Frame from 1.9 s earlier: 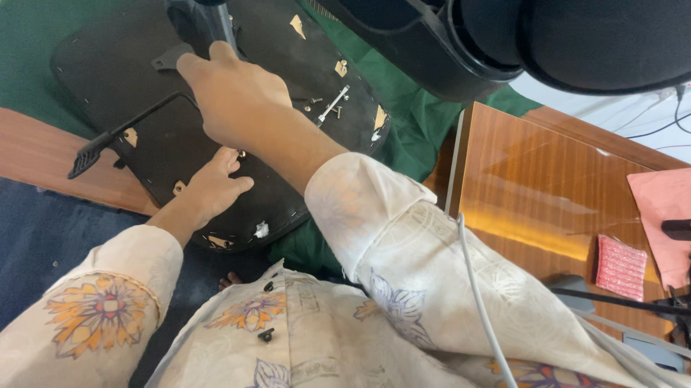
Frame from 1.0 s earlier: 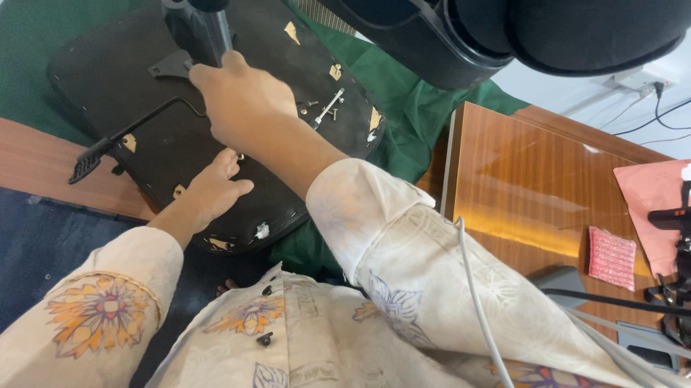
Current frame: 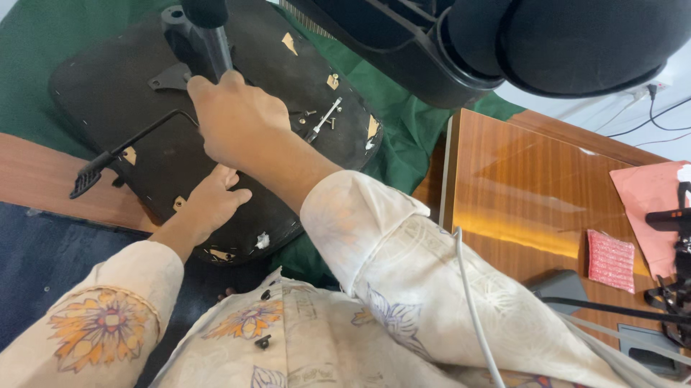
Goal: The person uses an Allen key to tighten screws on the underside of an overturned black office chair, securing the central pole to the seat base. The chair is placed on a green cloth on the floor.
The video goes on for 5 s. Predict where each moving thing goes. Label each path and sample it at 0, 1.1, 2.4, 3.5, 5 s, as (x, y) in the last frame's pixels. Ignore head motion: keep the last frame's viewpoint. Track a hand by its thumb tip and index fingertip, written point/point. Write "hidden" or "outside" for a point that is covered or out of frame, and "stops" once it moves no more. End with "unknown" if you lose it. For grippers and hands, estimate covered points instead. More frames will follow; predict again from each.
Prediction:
left hand: (248, 195)/(239, 156) (243, 200)/(231, 156) (239, 197)/(222, 153) (240, 199)/(223, 154) (244, 201)/(227, 160)
right hand: (214, 135)/(207, 100) (225, 141)/(201, 92) (215, 137)/(199, 112) (208, 129)/(193, 96) (221, 128)/(195, 86)

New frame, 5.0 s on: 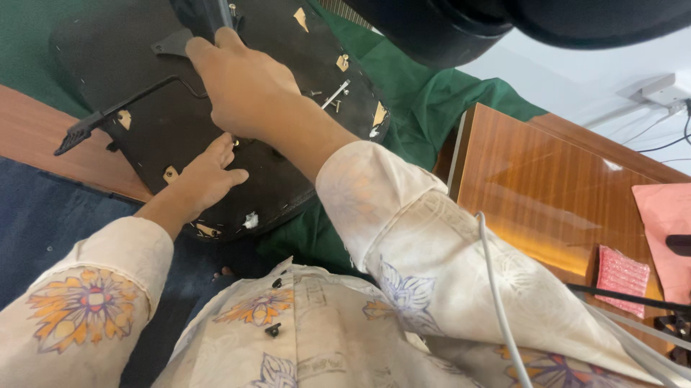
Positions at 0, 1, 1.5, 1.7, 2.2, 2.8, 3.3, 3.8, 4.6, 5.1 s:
left hand: (242, 177)/(228, 134) (247, 150)/(236, 131) (224, 116)/(214, 90) (224, 118)/(215, 101) (225, 121)/(221, 99) (234, 125)/(231, 115) (243, 128)/(239, 124) (239, 158)/(229, 136) (238, 166)/(228, 136) (237, 168)/(227, 143)
right hand: (222, 96)/(198, 48) (209, 108)/(194, 65) (203, 103)/(181, 55) (203, 107)/(200, 73) (211, 112)/(194, 67) (215, 105)/(207, 70) (217, 118)/(202, 79) (220, 136)/(202, 72) (207, 113)/(183, 72) (203, 110)/(177, 65)

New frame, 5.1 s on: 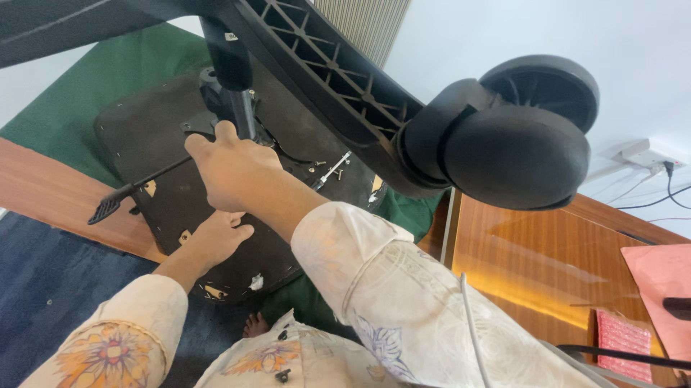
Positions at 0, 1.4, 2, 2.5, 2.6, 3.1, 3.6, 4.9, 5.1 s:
left hand: (249, 230)/(241, 206) (253, 235)/(238, 197) (267, 351)/(270, 345) (274, 356)/(274, 354) (273, 353)/(271, 351) (276, 357)/(277, 352) (269, 368)/(271, 363) (257, 236)/(242, 219) (256, 237)/(245, 217)
right hand: (225, 193)/(205, 156) (226, 186)/(218, 159) (233, 184)/(215, 154) (224, 186)/(199, 150) (227, 185)/(201, 145) (237, 184)/(222, 149) (240, 184)/(227, 146) (230, 181)/(214, 150) (233, 177)/(217, 143)

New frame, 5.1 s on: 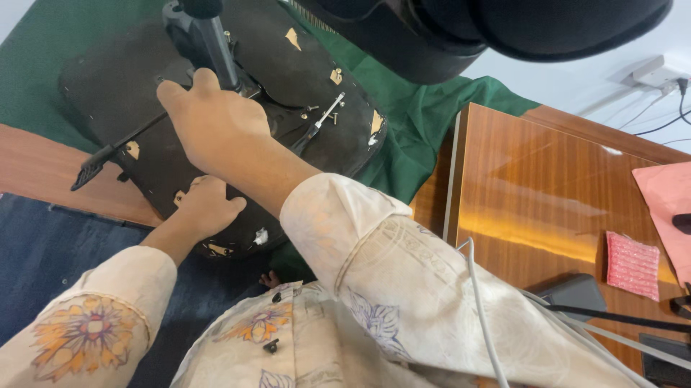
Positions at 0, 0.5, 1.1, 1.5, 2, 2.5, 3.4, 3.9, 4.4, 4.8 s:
left hand: (241, 202)/(227, 182) (232, 212)/(228, 167) (224, 208)/(224, 164) (223, 212)/(219, 170) (222, 211)/(216, 170) (222, 212)/(216, 168) (230, 217)/(222, 173) (228, 202)/(215, 173) (220, 204)/(219, 178) (219, 205)/(217, 176)
right hand: (197, 132)/(172, 93) (197, 128)/(164, 86) (191, 130)/(165, 91) (187, 125)/(167, 89) (201, 124)/(185, 99) (206, 124)/(188, 99) (201, 158)/(178, 117) (206, 160)/(189, 114) (186, 142)/(186, 114) (199, 145)/(187, 111)

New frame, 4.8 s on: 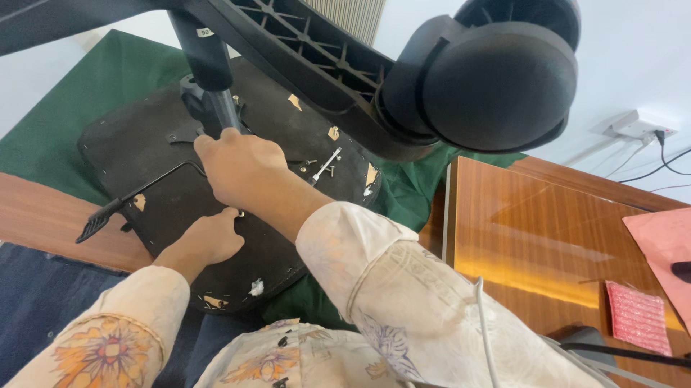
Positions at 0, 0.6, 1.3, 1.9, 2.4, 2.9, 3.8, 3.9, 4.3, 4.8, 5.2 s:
right hand: (223, 184)/(214, 154) (221, 175)/(215, 146) (225, 188)/(209, 151) (229, 189)/(220, 150) (227, 185)/(213, 151) (231, 183)/(215, 141) (228, 170)/(210, 140) (221, 169)/(212, 142) (220, 169)/(209, 151) (228, 172)/(211, 140) (224, 176)/(206, 153)

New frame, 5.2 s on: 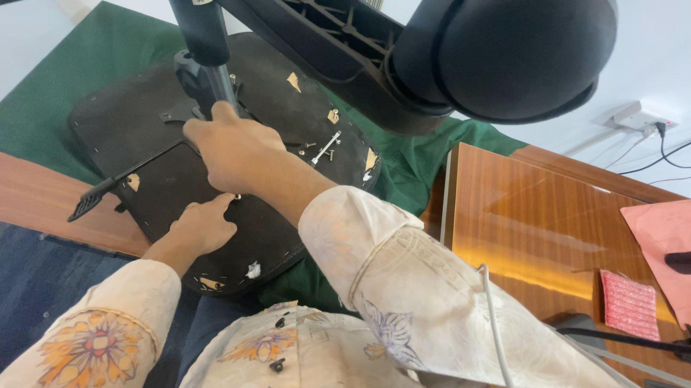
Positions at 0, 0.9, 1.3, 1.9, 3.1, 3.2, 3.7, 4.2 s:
right hand: (220, 166)/(202, 142) (215, 160)/(201, 137) (224, 163)/(205, 135) (222, 167)/(199, 132) (222, 171)/(205, 124) (227, 171)/(203, 120) (226, 172)/(208, 127) (220, 160)/(220, 131)

